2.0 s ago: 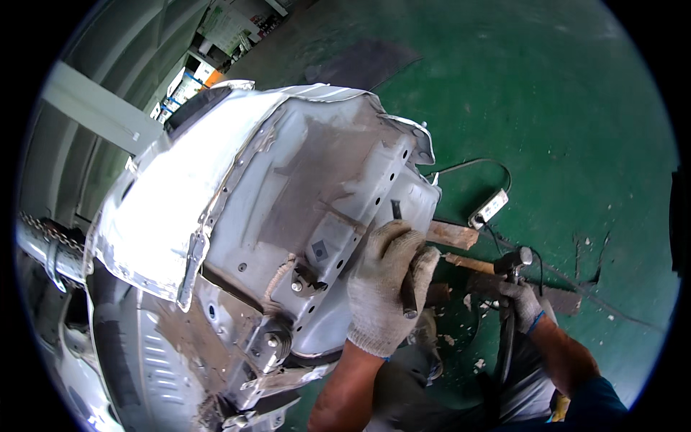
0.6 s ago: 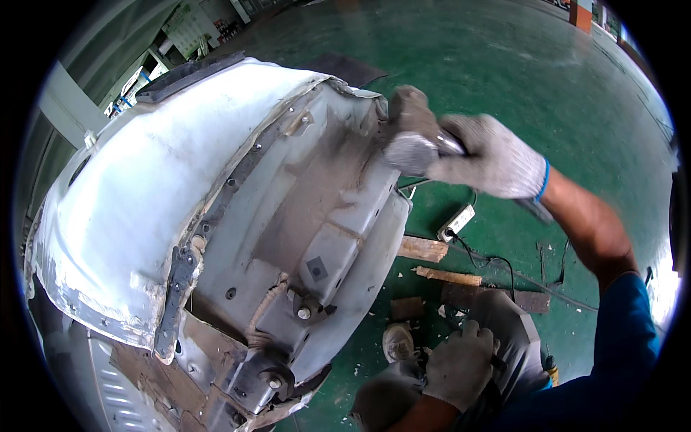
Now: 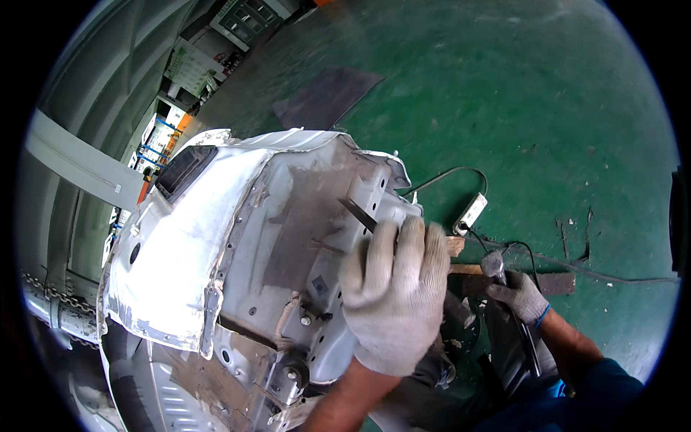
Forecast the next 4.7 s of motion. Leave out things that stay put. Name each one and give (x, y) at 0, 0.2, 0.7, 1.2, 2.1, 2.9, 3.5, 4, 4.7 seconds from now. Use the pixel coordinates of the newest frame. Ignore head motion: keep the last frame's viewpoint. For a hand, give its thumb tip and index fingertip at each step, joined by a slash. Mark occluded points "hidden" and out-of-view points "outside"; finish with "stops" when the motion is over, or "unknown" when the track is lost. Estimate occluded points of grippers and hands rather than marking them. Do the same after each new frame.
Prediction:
short sledgehammer with metal handle: (504, 287) (503, 302) (512, 297) (515, 294) (546, 230) (504, 267) (582, 239) (517, 266) (508, 263)
long steel chisel: (380, 230) (368, 201) (367, 180) (370, 180) (367, 179) (379, 196) (365, 182) (382, 211) (366, 184)
left hand: (434, 265)/(443, 232) (412, 220)/(445, 177) (395, 181)/(418, 154) (396, 185)/(419, 156) (395, 186)/(404, 176) (398, 199)/(415, 185) (396, 182)/(401, 176) (401, 215)/(423, 194) (394, 190)/(411, 172)
right hand: (491, 288)/(494, 292) (496, 301)/(497, 300) (503, 300)/(506, 296) (503, 301)/(506, 294) (519, 238)/(526, 208) (477, 273)/(486, 261) (565, 238)/(571, 219) (485, 273)/(493, 260) (482, 271)/(490, 257)

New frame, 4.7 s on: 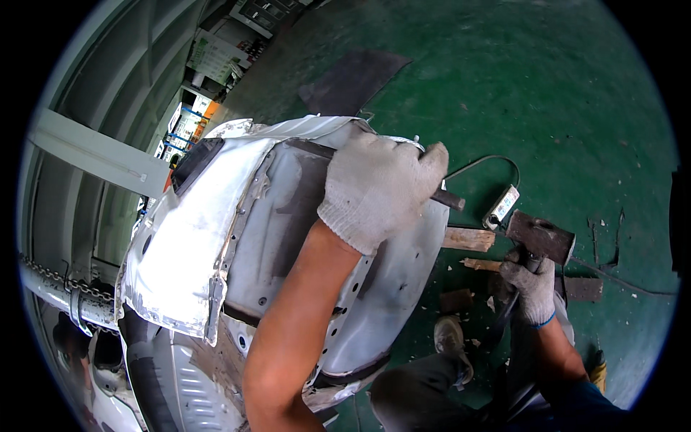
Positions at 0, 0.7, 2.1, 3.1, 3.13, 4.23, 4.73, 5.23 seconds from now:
short sledgehammer with metal handle: (531, 262) (614, 272) (537, 286) (551, 208) (555, 193) (647, 90) (526, 12) (415, 37)
long steel chisel: (378, 172) (379, 166) (411, 270) (436, 274) (431, 277) outside (295, 166) (285, 118)
left hand: (408, 178)/(426, 159) (406, 170)/(420, 161) (447, 275)/(465, 246) (468, 289)/(495, 248) (463, 292)/(489, 251) (456, 340)/(462, 359) (463, 114)/(474, 119) (351, 65)/(363, 71)
right hand: (504, 269)/(513, 254) (646, 256)/(637, 255) (521, 288)/(527, 289) (535, 215)/(537, 216) (538, 202)/(542, 205) unknown

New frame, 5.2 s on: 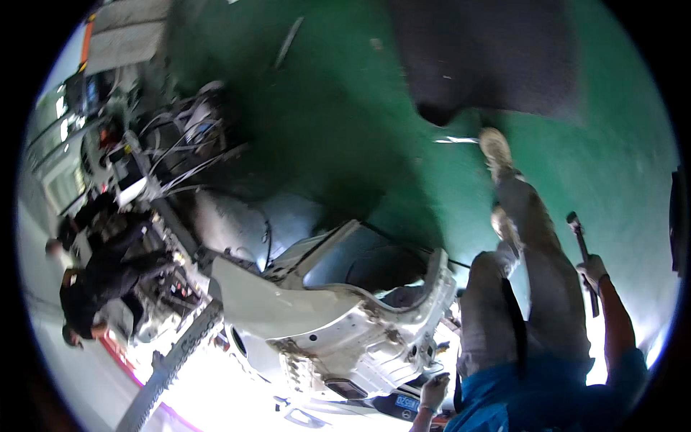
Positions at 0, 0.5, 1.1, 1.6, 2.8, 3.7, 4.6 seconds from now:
short sledgehammer with metal handle: (583, 248) (531, 122) (404, 85) (398, 53) (438, 35) (445, 47) (562, 127)
long steel chisel: (400, 374) (404, 331) (401, 280) (400, 256) hidden hidden (519, 318)
left hand: (448, 379)/(449, 375) (407, 328)/(406, 320) (356, 295)/(361, 292) (387, 249)/(387, 254) (392, 209)/(392, 204) (454, 239)/(460, 236) (515, 319)/(518, 315)
right hand: (580, 268)/(585, 267) (541, 147)/(549, 143) (416, 99)/(427, 91) (409, 51)/(403, 40) (453, 37)/(449, 29) (461, 45)/(460, 41) (583, 149)/(589, 139)

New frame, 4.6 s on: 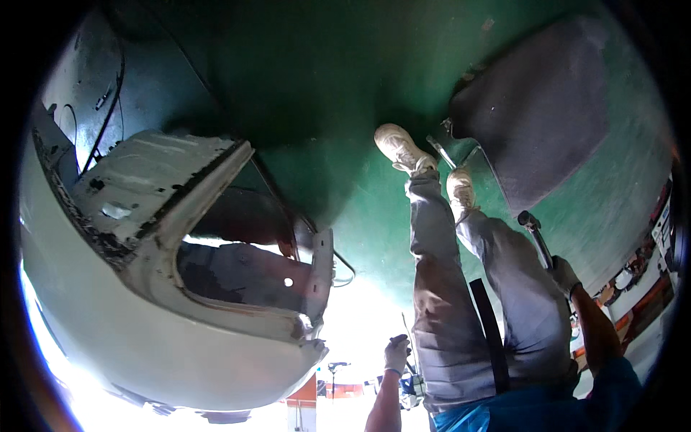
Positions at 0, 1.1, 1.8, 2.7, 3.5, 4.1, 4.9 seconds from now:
short sledgehammer with metal handle: (541, 244) (515, 277) (510, 291) (519, 294) (466, 338) (396, 355) (354, 365)
long steel chisel: (408, 340) (326, 249) (389, 290) (410, 372) (415, 360) (331, 384) (251, 377)
left hand: (406, 341)/(406, 336) (331, 242)/(322, 241) (394, 288)/(391, 288) (410, 364)/(410, 362) (414, 357)/(416, 356) (329, 380)/(331, 377) (254, 373)/(253, 370)
right hand: (545, 270)/(550, 268) (513, 298)/(515, 297) (507, 308)/(511, 308) (517, 306)/(518, 307) (472, 347)/(479, 345) (399, 361)/(406, 361) (348, 372)/(352, 372)

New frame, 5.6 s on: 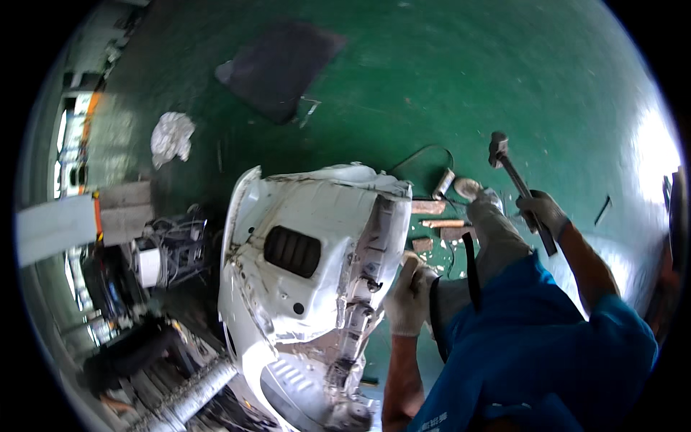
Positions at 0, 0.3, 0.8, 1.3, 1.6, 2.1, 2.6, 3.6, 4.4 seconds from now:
short sledgehammer with metal handle: (515, 178) (513, 249) (469, 289) (465, 291) (464, 291) (470, 290) (474, 286) (515, 232) (480, 257)
long steel chisel: (470, 295) (415, 277) (407, 255) (390, 257) (391, 257) (397, 247) (404, 244) (412, 222) (404, 237)
left hand: (418, 276)/(411, 262) (439, 276)/(449, 258) (421, 258)/(432, 246) (398, 262)/(407, 251) (403, 265)/(410, 257) (411, 254)/(421, 241) (421, 250)/(430, 234) (432, 218)/(431, 211) (429, 237)/(427, 230)
right hand: (521, 203)/(525, 210) (502, 256)/(502, 255) (460, 294)/(461, 296) (459, 294)/(458, 296) (457, 294)/(457, 296) (463, 294)/(463, 295) (468, 290)/(468, 292) (494, 251)/(493, 245) (468, 268)/(470, 267)

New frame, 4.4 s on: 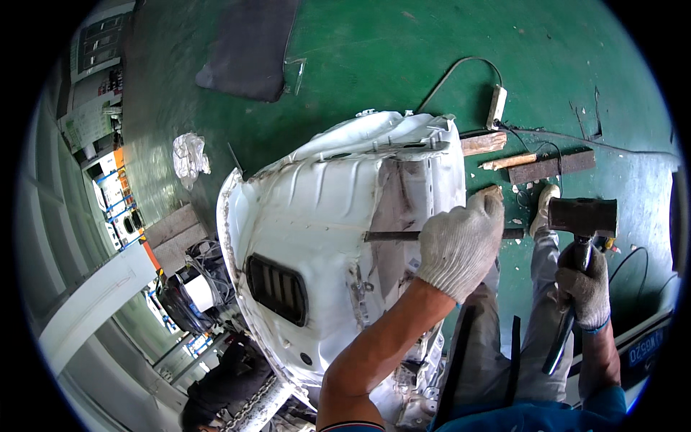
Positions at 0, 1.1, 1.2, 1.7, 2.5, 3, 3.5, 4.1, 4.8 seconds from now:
short sledgehammer with metal handle: (581, 248) (604, 229) (604, 232) (556, 239) (538, 248) (540, 247) (595, 253) (516, 265) (566, 247)
long steel chisel: (443, 235) (435, 228) (434, 227) (442, 264) (432, 281) (428, 267) (421, 254) (422, 252) (430, 221)
left hand: (487, 225)/(481, 213) (463, 217)/(460, 203) (459, 214)/(458, 200) (464, 253)/(467, 231) (436, 271)/(439, 253) (426, 253)/(436, 234) (433, 236)/(440, 215) (441, 233)/(447, 216) (459, 214)/(456, 199)
right hand: (562, 276)/(565, 268) (588, 244)/(586, 241) (568, 251)/(569, 245) (544, 256)/(543, 254) (531, 259)/(528, 261) (533, 258)/(530, 259) (565, 271)/(566, 253) (517, 282)/(521, 273) (554, 268)/(556, 262)

